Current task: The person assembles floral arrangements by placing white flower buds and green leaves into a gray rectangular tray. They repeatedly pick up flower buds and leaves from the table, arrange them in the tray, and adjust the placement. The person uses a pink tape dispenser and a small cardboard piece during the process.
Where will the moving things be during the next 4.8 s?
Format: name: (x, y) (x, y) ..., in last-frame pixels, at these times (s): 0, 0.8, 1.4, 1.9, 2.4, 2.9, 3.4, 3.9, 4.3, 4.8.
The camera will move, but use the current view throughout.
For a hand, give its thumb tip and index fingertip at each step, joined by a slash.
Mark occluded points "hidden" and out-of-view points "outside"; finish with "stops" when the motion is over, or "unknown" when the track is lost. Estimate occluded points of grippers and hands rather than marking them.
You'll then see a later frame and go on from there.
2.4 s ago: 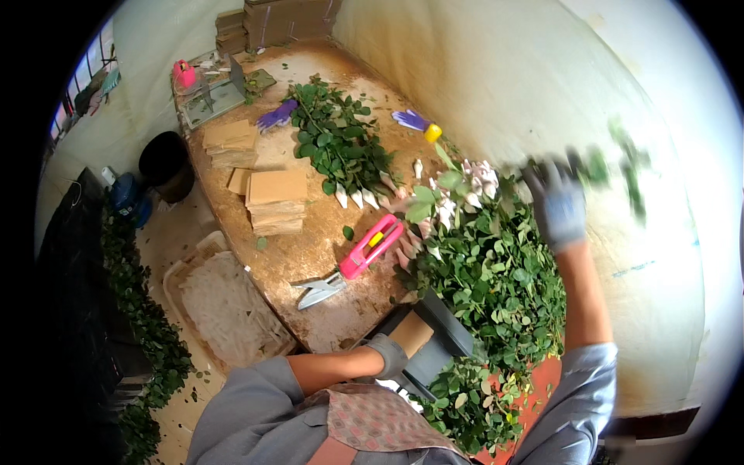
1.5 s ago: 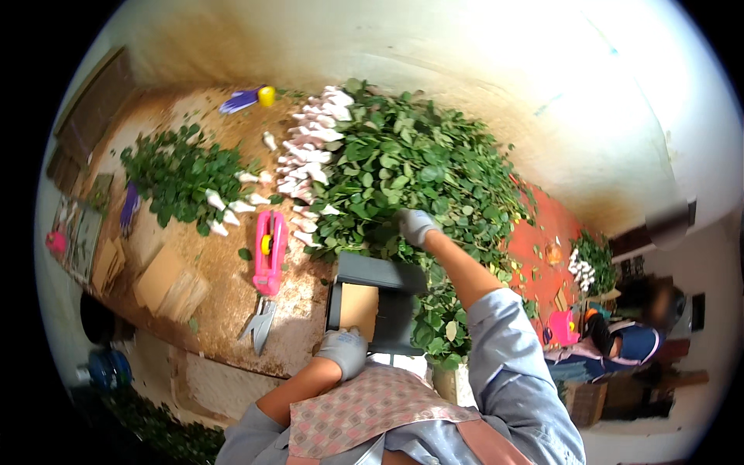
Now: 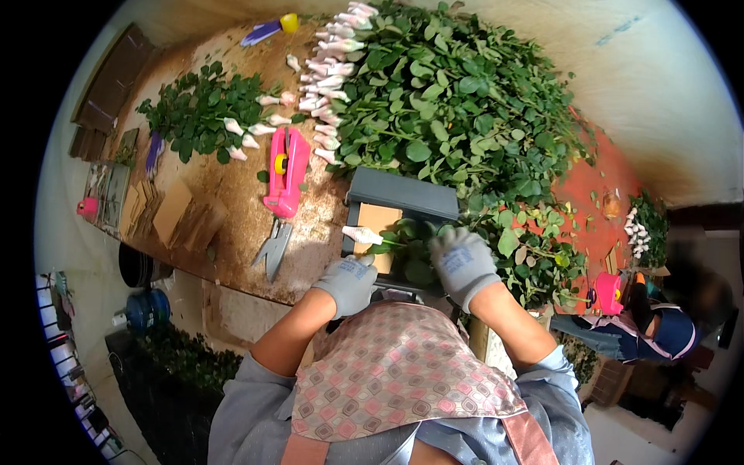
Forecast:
leafy rose stem: (430, 244) (434, 268) (441, 265) (433, 277) (437, 274) hidden hidden hidden hidden hidden
leafy rose stem: hidden hidden hidden (444, 135) (466, 121) (454, 261) (446, 256) (445, 263) (443, 259) (446, 257)
white mesh bud sleeve: (362, 235) (361, 272) hidden hidden hidden hidden hidden hidden hidden hidden
white mesh bud sleeve: hidden hidden hidden hidden (335, 96) (365, 241) (358, 245) (356, 251) (332, 231) (304, 206)
left hand: (367, 288)/(367, 278) (347, 271)/(340, 266) (361, 296)/(375, 275) (363, 291)/(373, 276) (359, 288)/(372, 275) (360, 284)/(375, 271) (363, 287)/(373, 273) (344, 256)/(343, 249) (304, 251)/(299, 234) (359, 292)/(373, 271)
right hand: (437, 258)/(437, 247) (387, 270)/(378, 264) (381, 270)/(372, 264) (446, 152)/(446, 140) (484, 134)/(477, 122) (491, 275)/(488, 269) (387, 251)/(381, 240) (385, 255)/(379, 246) stops

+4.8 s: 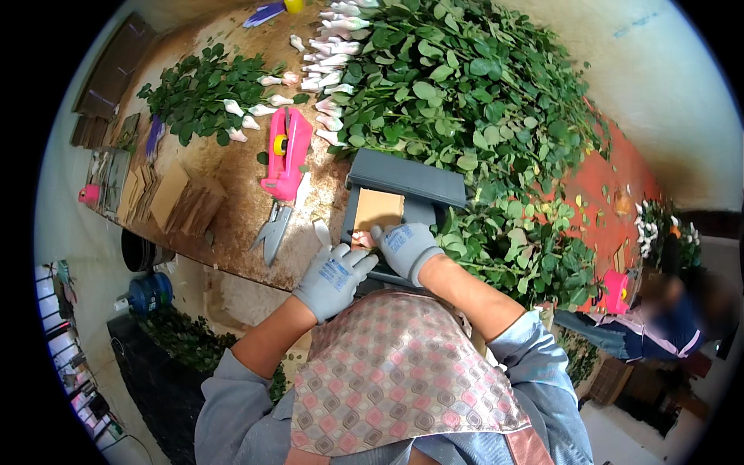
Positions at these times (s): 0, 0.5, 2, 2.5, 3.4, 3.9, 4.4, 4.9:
leafy rose stem: (450, 246) (436, 255) hidden hidden hidden hidden hidden hidden
leafy rose stem: hidden hidden (449, 232) (453, 238) (449, 240) (432, 238) stops
leafy rose stem: hidden hidden hidden hidden hidden hidden (418, 151) (434, 141)
white mesh bud sleeve: hidden hidden (360, 219) (365, 223) (332, 199) stops
left hand: (358, 281)/(373, 260) (360, 278)/(372, 261) (356, 270)/(371, 255) (355, 237)/(359, 218) (361, 280)/(377, 249) (354, 273)/(376, 241) (357, 271)/(376, 243) (354, 267)/(377, 237)
right hand: (384, 243)/(383, 237) (402, 158)/(395, 148) (412, 235)/(401, 216) (390, 225)/(384, 214) (385, 232)/(383, 215) (398, 148)/(394, 138) (433, 159)/(431, 153) (453, 148)/(455, 135)

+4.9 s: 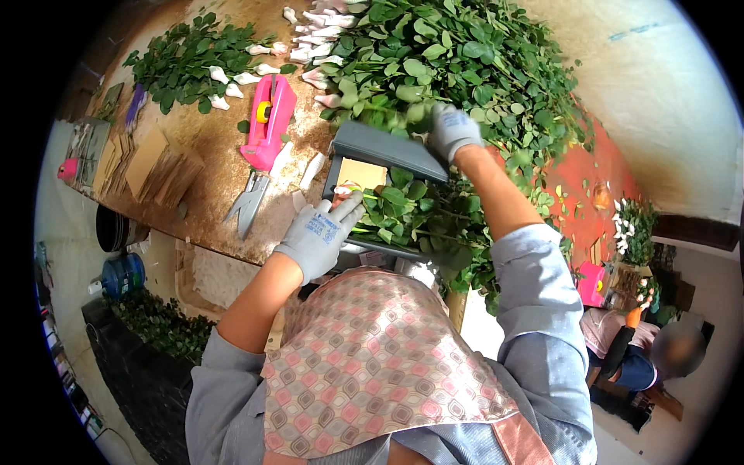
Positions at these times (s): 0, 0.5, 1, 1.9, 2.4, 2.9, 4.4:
leafy rose stem: (418, 119) (427, 184) (425, 197) (437, 202) (437, 200) (448, 204) (448, 204)
white mesh bud sleeve: (329, 101) (311, 186) (351, 175) (343, 178) (317, 167) (292, 157) (292, 157)
left hand: (331, 240)/(356, 210) (338, 243)/(354, 209) (332, 241)/(354, 209) (318, 182)/(324, 173) (334, 213)/(347, 198) (334, 218)/(351, 199) (342, 216)/(359, 194)
right hand: (438, 126)/(440, 115) (503, 205)/(498, 188) (438, 206)/(438, 196) (369, 184)/(367, 172) (363, 185)/(363, 174) (362, 167)/(361, 154) (590, 27)/(587, 15)

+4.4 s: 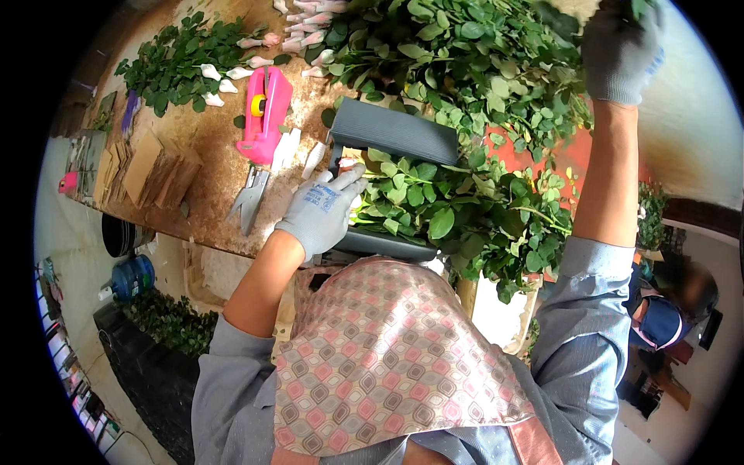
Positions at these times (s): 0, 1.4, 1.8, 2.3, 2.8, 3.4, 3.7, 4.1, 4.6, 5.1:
gray corrugated wrapping tray: (393, 142) (393, 142) (393, 142) (393, 142) (393, 142) (393, 142) (393, 142) (393, 142) (393, 142) (383, 168)
leafy rose stem: (511, 29) (442, 178) (435, 178) (457, 184) (448, 181) (448, 183) (453, 176) (448, 181) stops
white mesh bud sleeve: hidden (346, 164) (353, 154) (355, 154) (286, 141) hidden hidden hidden hidden hidden
left hand: (345, 207)/(361, 182) (345, 209)/(361, 186) (346, 208)/(359, 187) (339, 175)/(344, 156) (287, 165)/(286, 160) (340, 206)/(353, 185) (341, 201)/(351, 183) (350, 186)/(357, 163) (341, 183)/(354, 165) (312, 249)/(297, 222)
right hand: (597, 2)/outside (492, 193)/(475, 175) (431, 193)/(428, 170) (375, 169)/(376, 158) (374, 168)/(368, 149) (366, 170)/(358, 146) (363, 168)/(358, 146) (434, 178)/(439, 170) (438, 181)/(443, 172) (421, 219)/(422, 201)

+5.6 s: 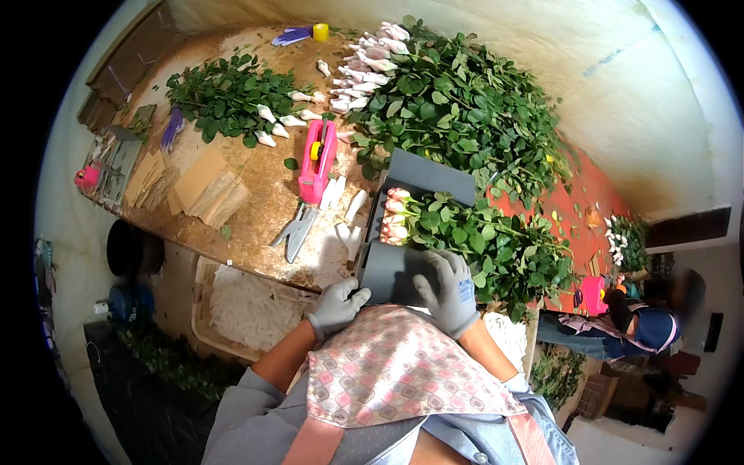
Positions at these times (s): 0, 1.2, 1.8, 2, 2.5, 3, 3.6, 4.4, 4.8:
gray corrugated wrapping tray: (414, 238) (423, 219) (414, 221) (415, 217) (413, 217) (415, 219) (414, 218) (417, 217) (425, 211)
brown cardboard piece: hidden hidden hidden hidden hidden (205, 169) (194, 161) (361, 192) (406, 225)
left hand: (368, 292)/(364, 294) (369, 221)/(374, 221) (351, 224)/(341, 212) (348, 202)/(340, 192) (301, 305)/(298, 292) (228, 212)/(207, 186) (200, 186)/(173, 151) (354, 200)/(359, 189) (397, 227)/(399, 219)
right hand: (420, 282)/(429, 254) (416, 220)/(408, 199) (409, 224)/(402, 202) (405, 225)/(399, 203) (405, 222)/(399, 201) (415, 221)/(408, 198) (415, 221)/(408, 198) (408, 224)/(405, 200) (419, 230)/(410, 219)

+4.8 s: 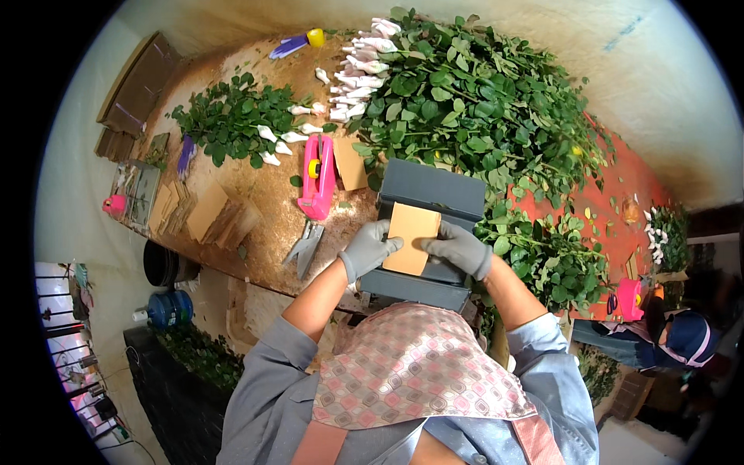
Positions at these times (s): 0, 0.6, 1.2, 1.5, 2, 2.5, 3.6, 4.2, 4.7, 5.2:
leafy rose stem: hidden hidden hidden (466, 144) (489, 127) (485, 239) (485, 266) (480, 275) (463, 277) (460, 276)
white mesh bud sleeve: hidden hidden hidden hidden hidden (380, 230) (386, 253) (273, 228) stops
left hand: (402, 242)/(407, 232) (402, 287)/(407, 268) (395, 287)/(403, 269) (397, 285)/(402, 270) (398, 287)/(404, 270) (402, 281)/(407, 269) (383, 267)/(380, 264) (349, 271)/(349, 255) (393, 289)/(401, 270) (396, 288)/(402, 275)
right hand: (424, 245)/(416, 233) (421, 235)/(436, 232) (425, 208)/(418, 193) (470, 157)/(470, 147) (529, 135)/(524, 127) (562, 262)/(563, 254) (418, 268)/(415, 260) (416, 269)/(412, 264) (428, 201)/(424, 191) (456, 163)/(451, 157)

